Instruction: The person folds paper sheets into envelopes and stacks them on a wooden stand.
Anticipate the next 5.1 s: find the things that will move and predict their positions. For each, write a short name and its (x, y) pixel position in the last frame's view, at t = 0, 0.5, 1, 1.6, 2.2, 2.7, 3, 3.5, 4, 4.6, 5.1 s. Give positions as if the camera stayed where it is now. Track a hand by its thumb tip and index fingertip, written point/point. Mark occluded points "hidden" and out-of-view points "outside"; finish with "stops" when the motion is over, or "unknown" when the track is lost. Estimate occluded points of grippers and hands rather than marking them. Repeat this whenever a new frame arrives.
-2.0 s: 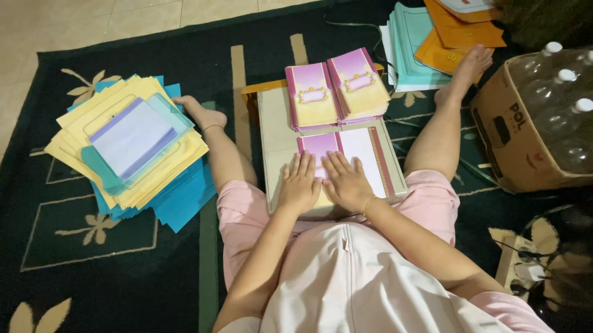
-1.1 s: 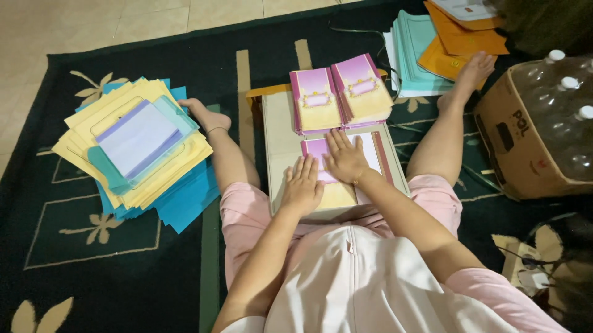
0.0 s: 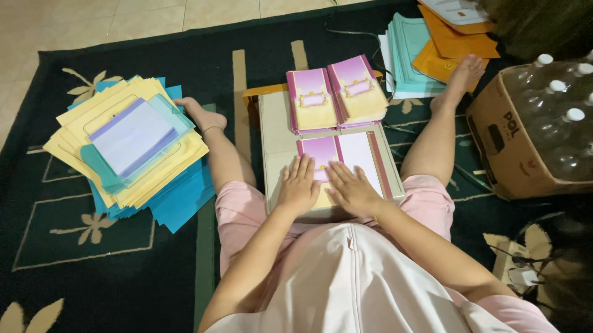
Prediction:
pink and yellow folding card: (322, 171) (322, 174) (323, 171) (319, 171) (319, 172) (322, 179) (320, 178) (310, 94) (311, 107) (314, 99) (314, 99)
pink and yellow folding card: (361, 159) (361, 159) (361, 159) (361, 159) (361, 159) (361, 159) (361, 159) (361, 159) (361, 159) (340, 174) (327, 181)
stack of unfolded white card sheets: (346, 172) (346, 172) (346, 172) (346, 172) (346, 172) (346, 172) (346, 172) (346, 172) (346, 172) (339, 175) (325, 179)
left hand: (318, 183)/(312, 161) (319, 173)/(306, 153) (323, 189)/(316, 168) (324, 187)/(316, 165) (322, 185)/(311, 163) (309, 187)/(299, 162) (302, 184)/(285, 169) (323, 189)/(310, 166) (324, 193)/(308, 169) (319, 183)/(303, 161) (303, 192)/(292, 168)
right hand: (328, 189)/(328, 169) (328, 178)/(334, 158) (329, 177)/(333, 157) (333, 176)/(332, 156) (325, 179)/(327, 159) (334, 186)/(340, 156) (334, 186)/(342, 158) (322, 102)/(331, 82) (321, 114)/(325, 112) (367, 172)/(377, 152) (348, 184)/(353, 164)

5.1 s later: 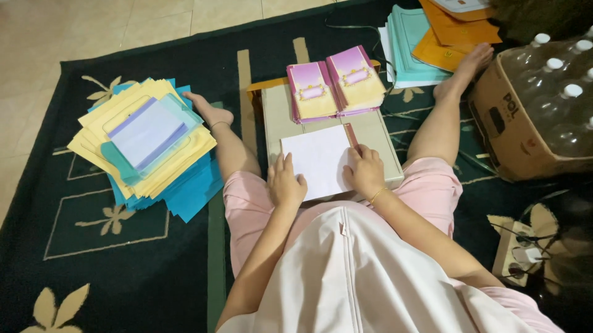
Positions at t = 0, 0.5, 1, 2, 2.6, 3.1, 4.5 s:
left hand: (301, 178)/(290, 155) (304, 174)/(295, 156) (303, 175)/(294, 157) (303, 174)/(293, 156) (303, 174)/(294, 156) (303, 174)/(293, 156) (328, 182)/(327, 160)
right hand: (345, 169)/(350, 150) (306, 153)/(307, 135) (315, 166)/(311, 150) (317, 175)/(311, 156) (317, 163)/(314, 145) (307, 153)/(310, 136) (337, 159)/(335, 140)

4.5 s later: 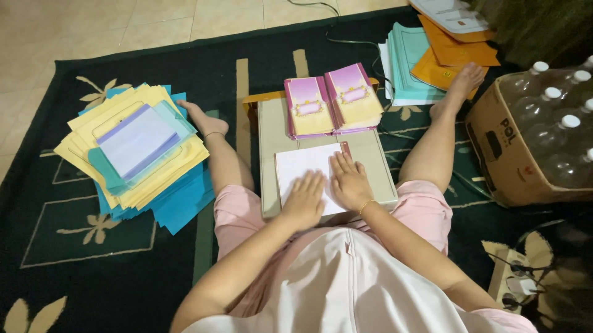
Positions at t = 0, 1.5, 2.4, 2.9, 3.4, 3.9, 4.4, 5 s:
stack of unfolded white card sheets: (316, 180) (316, 180) (316, 180) (317, 184) (325, 183) (327, 176) stops
left hand: (323, 202)/(324, 178) (313, 187)/(313, 164) (325, 198)/(323, 171) (292, 172)/(271, 157) (309, 191)/(285, 176) (286, 175)/(277, 161) (303, 188)/(295, 170) (303, 186)/(293, 169)
right hand: (333, 178)/(333, 158) (334, 178)/(333, 159) (336, 179)/(334, 159) (334, 177)/(346, 155) (351, 157)/(360, 136) (305, 186)/(306, 168) (309, 167)/(314, 148) (309, 166)/(313, 147)

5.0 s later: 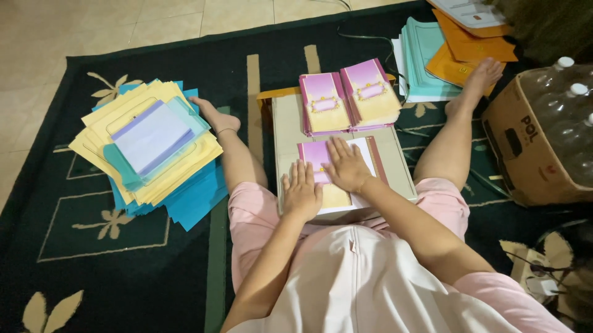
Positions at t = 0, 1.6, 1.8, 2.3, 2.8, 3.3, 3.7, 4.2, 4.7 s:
left hand: (319, 183)/(308, 165) (321, 184)/(309, 165) (316, 183)/(303, 162) (319, 183)/(306, 162) (323, 188)/(310, 163) (321, 183)/(310, 163) (324, 169)/(312, 150) (326, 193)/(319, 171) (313, 177)/(296, 159)
right hand: (325, 163)/(329, 143) (368, 200)/(344, 200) (493, 59)/(503, 61) (497, 59)/(506, 61) (338, 201)/(318, 190) (323, 164)/(326, 144) (330, 192)/(330, 170) (331, 190)/(330, 168) (329, 193)/(337, 165)

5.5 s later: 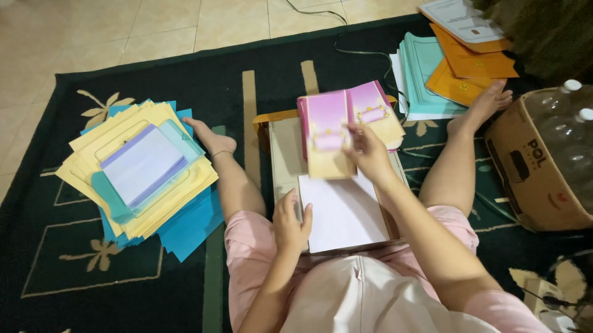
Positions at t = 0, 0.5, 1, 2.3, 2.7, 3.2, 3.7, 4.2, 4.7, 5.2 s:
pink and yellow folding card: (329, 135) (323, 123) stops
left hand: (312, 207)/(295, 191) (328, 209)/(310, 188) (324, 208)/(309, 186) (336, 190)/(332, 170) (341, 197)/(339, 174) (334, 188)/(329, 168) (334, 190)/(328, 168) (326, 189)/(317, 168) (328, 189)/(318, 168) (322, 187)/(312, 166)
right hand: (342, 152)/(348, 124) (334, 132)/(336, 128) (330, 211)/(328, 187) (356, 200)/(363, 179) stops

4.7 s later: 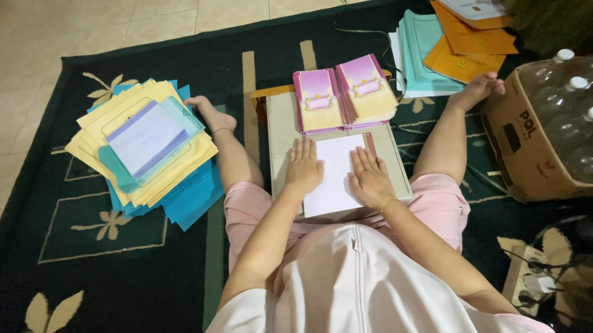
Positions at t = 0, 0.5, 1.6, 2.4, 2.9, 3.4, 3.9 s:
pink and yellow folding card: (337, 174) (336, 172) (339, 171) (336, 172) (336, 170) (346, 164) (336, 170)
left hand: (324, 165)/(315, 144) (318, 162)/(309, 142) (317, 172)/(304, 154) (315, 172)/(304, 154) (317, 173)/(294, 157) (316, 174)/(308, 156) (316, 174)/(309, 161)
right hand: (351, 174)/(354, 153) (351, 172)/(355, 152) (329, 183)/(329, 161) (330, 166)/(328, 147) (358, 163)/(377, 146) (377, 151)/(385, 139) (338, 153)/(335, 140)

